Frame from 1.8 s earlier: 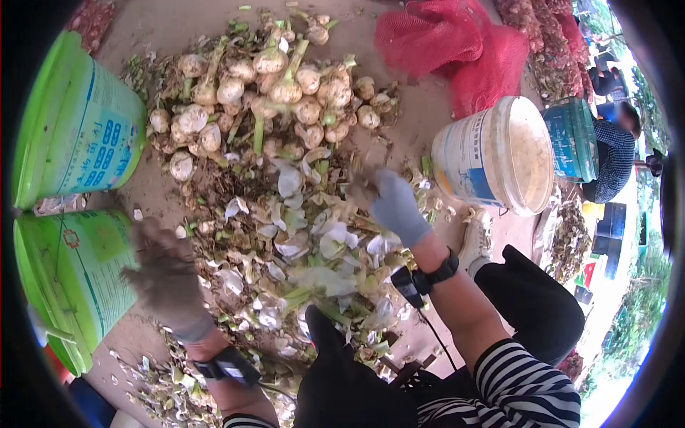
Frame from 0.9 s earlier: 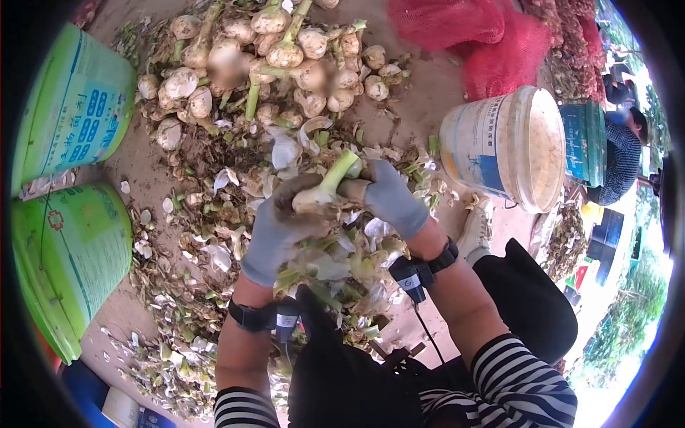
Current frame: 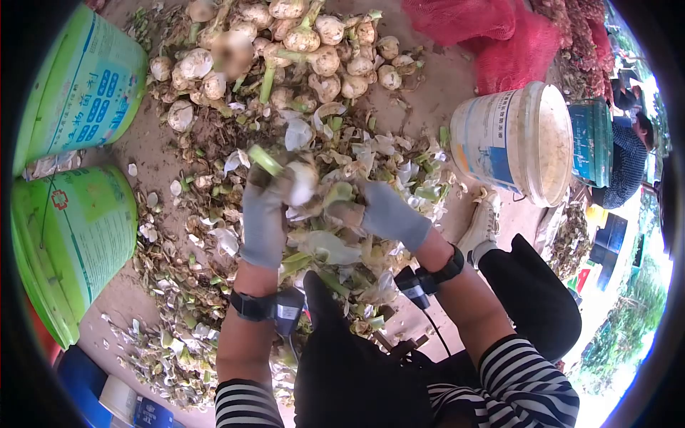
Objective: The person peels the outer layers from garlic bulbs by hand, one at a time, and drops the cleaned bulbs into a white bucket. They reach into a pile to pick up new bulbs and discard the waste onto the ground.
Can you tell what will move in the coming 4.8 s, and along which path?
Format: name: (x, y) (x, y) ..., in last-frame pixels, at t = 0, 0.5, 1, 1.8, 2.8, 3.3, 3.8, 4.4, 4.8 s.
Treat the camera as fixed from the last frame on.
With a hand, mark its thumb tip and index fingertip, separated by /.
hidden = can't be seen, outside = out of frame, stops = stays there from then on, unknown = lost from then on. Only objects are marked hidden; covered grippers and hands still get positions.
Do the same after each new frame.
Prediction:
garlic bulb with green stem: (299, 182) (280, 188) (276, 190) (264, 196) hidden hidden hidden hidden hidden
garlic bulb with green stem: (354, 87) (354, 87) (354, 87) (354, 87) (337, 122) (326, 143) (322, 181) (316, 205) (292, 202)
left hand: (283, 171)/(287, 157) (258, 174)/(275, 160) (249, 175)/(266, 165) (231, 191)/(247, 168) unknown
right hand: (330, 212)/(341, 201) (393, 180)/(380, 176) (355, 199)/(346, 195) (353, 189)/(352, 188) (348, 48)/(356, 29) (357, 147)/(349, 120) (349, 179)/(346, 173) (354, 208)/(360, 194) (363, 219)/(357, 219)

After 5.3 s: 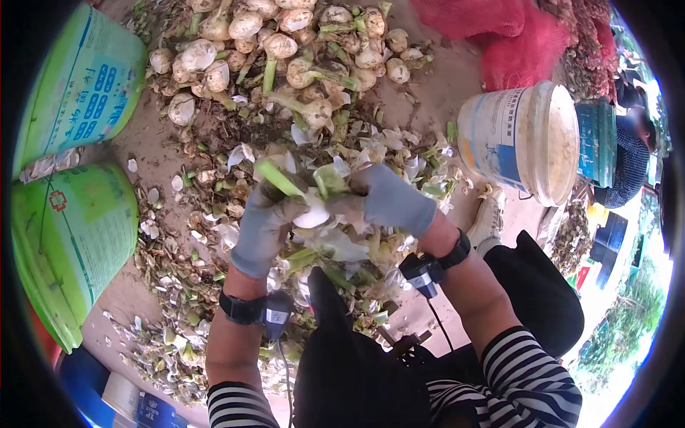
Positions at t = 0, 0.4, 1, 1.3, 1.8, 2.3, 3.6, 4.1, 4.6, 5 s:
garlic bulb with green stem: (309, 212) (306, 203) (267, 184) hidden hidden hidden hidden hidden hidden hidden
garlic bulb with green stem: (317, 111) (317, 111) (317, 111) (317, 111) (320, 154) (326, 188) (301, 195) (293, 196) (297, 201) (274, 182)
left hand: (305, 205)/(301, 180) (305, 194)/(302, 172) (238, 181)/(259, 165) (63, 292)/(52, 206) (325, 180)/(304, 138) (339, 211)/(323, 165) (299, 188)/(296, 170) (274, 183)/(287, 172) (288, 190)/(294, 173) (244, 182)/(261, 165)
right hand: (335, 210)/(347, 202) (331, 210)/(348, 205) (378, 199)/(365, 169) (347, 134)/(351, 130) (329, 139)/(340, 144) (349, 184)/(351, 184) (320, 206)/(342, 194) (341, 206)/(338, 206) (317, 206)/(324, 210) (353, 216)/(345, 191)

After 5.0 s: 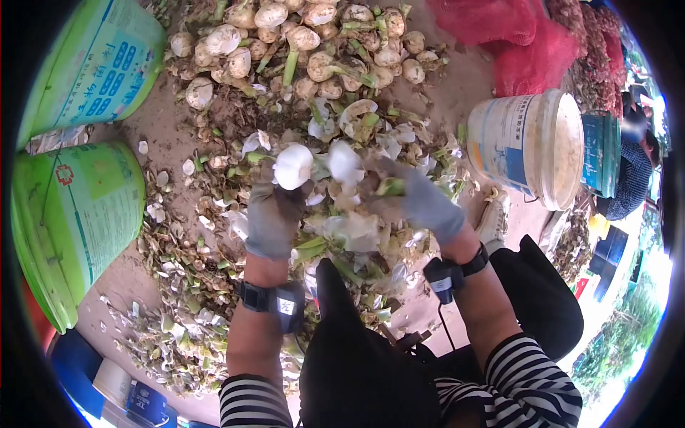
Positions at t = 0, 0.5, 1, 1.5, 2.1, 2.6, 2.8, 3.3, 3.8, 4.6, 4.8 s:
garlic bulb with green stem: (320, 66) (320, 66) (337, 166) (319, 158) (300, 161) (315, 180) (287, 174) (294, 180) (295, 165) hidden hidden
small garlic bulb with green stem: (306, 89) (306, 89) (306, 89) (306, 89) (306, 89) (306, 89) (306, 89) (306, 89) (306, 89) (304, 144) (319, 152)
left hand: (260, 167)/(279, 151) (164, 152)/(178, 113) (357, 182)/(337, 137) (334, 170)/(326, 144) (282, 142)/(297, 133) (291, 162)/(307, 150) (261, 161)/(282, 147) (271, 160)/(284, 144) (265, 155)/(278, 144) (306, 157)/(299, 116) (327, 169)/(319, 130)
right hand: (370, 204)/(362, 180) (359, 92)/(358, 71) (350, 145)/(350, 135) (359, 166)/(351, 150) (360, 224)/(355, 213) (355, 188)/(353, 189) (392, 183)/(372, 163) (335, 183)/(329, 182) (313, 185)/(316, 162) (336, 132)/(330, 137) (347, 140)/(341, 140)

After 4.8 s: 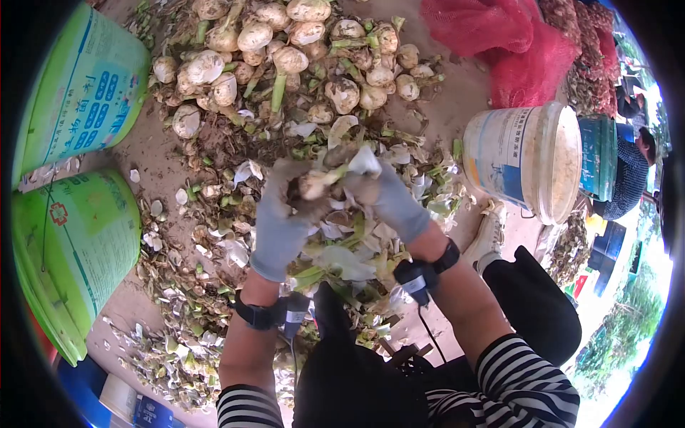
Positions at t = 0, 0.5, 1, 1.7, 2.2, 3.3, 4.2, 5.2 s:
small garlic bulb with green stem: (311, 185) (317, 204) (321, 218) (340, 195) (350, 201) (332, 193) (342, 198) (379, 180)
left hand: (321, 206)/(310, 166) (330, 219)/(309, 179) (327, 212)/(324, 192) (321, 180)/(327, 163) (345, 196)/(342, 181) (310, 184)/(312, 163) (312, 186)/(321, 168) (360, 180)/(366, 162)
right hand: (340, 177)/(334, 175) (340, 207)/(341, 197) (357, 223)/(350, 213) (416, 246)/(398, 225) (368, 214)/(380, 201) (362, 212)/(366, 193) (366, 201)/(365, 191) (414, 196)/(417, 168)

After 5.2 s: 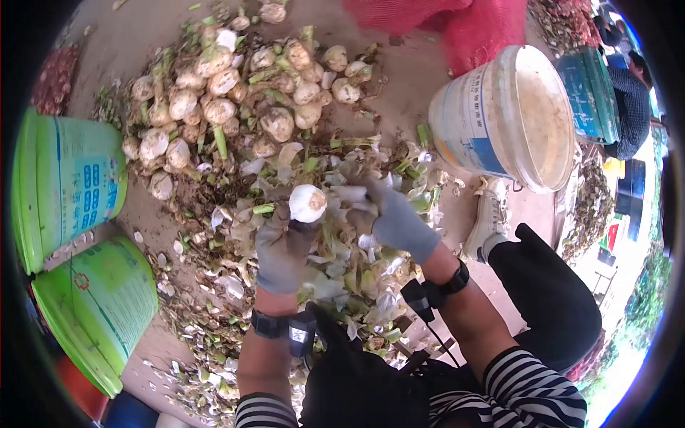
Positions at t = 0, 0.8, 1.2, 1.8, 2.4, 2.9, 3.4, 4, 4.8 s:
large garlic bulb with green stem: (277, 123) (279, 140) (310, 219) (304, 247) (291, 236) (271, 238) (285, 249) (258, 250) (265, 252)
garlic bulb with green stem: (307, 114) (319, 125) (347, 157) stops
left hand: (282, 210)/(290, 190) (292, 151)/(275, 120) (325, 237)/(296, 198) (279, 249)/(296, 211) (267, 251)/(278, 222) (233, 234)/(258, 218) (283, 254)/(270, 232) (215, 249)/(237, 226) (250, 250)/(250, 230)
right hand: (351, 209)/(353, 177) (361, 189)/(355, 183) (329, 206)/(331, 208) (324, 229)/(322, 230) (332, 248)/(322, 240) (359, 258)/(346, 244) (301, 255)/(330, 243) (328, 236)/(319, 222) (280, 268)/(293, 250)

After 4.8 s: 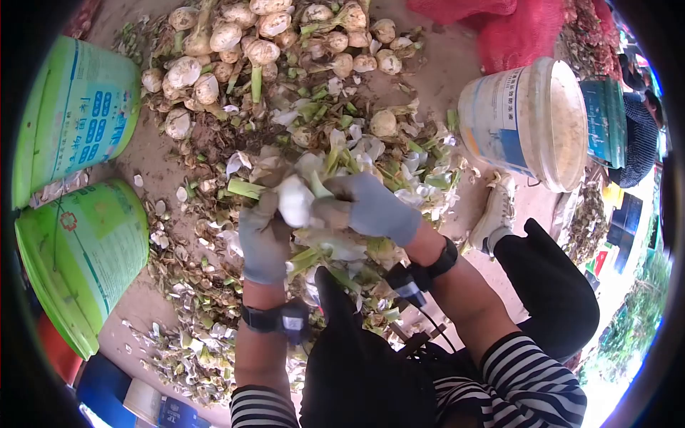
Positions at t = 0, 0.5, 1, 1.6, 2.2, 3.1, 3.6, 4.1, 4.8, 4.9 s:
large garlic bulb with green stem: (294, 200) (292, 198) (297, 192) (278, 205) (267, 187) hidden hidden hidden hidden hidden
garlic bulb with green stem: (383, 123) (383, 123) (383, 123) (383, 123) (383, 123) (383, 123) (354, 177) (343, 189) (343, 192) (341, 195)
left hand: (285, 192)/(287, 171) (270, 189)/(283, 170) (263, 188)/(273, 170) (263, 208)/(270, 184) (245, 189)/(263, 169) (255, 173)/(255, 152) (363, 196)/(362, 147) (355, 209)/(343, 170) (359, 213)/(326, 152) (360, 217)/(326, 159)
right hand: (316, 216)/(326, 201) (313, 218)/(317, 189) (319, 209)/(331, 196) (340, 191)/(330, 159) (326, 251)/(319, 238) (396, 161)/(394, 156) (390, 184)/(378, 162) (371, 172)/(367, 168) (377, 185)/(369, 174) (378, 190)/(368, 177)

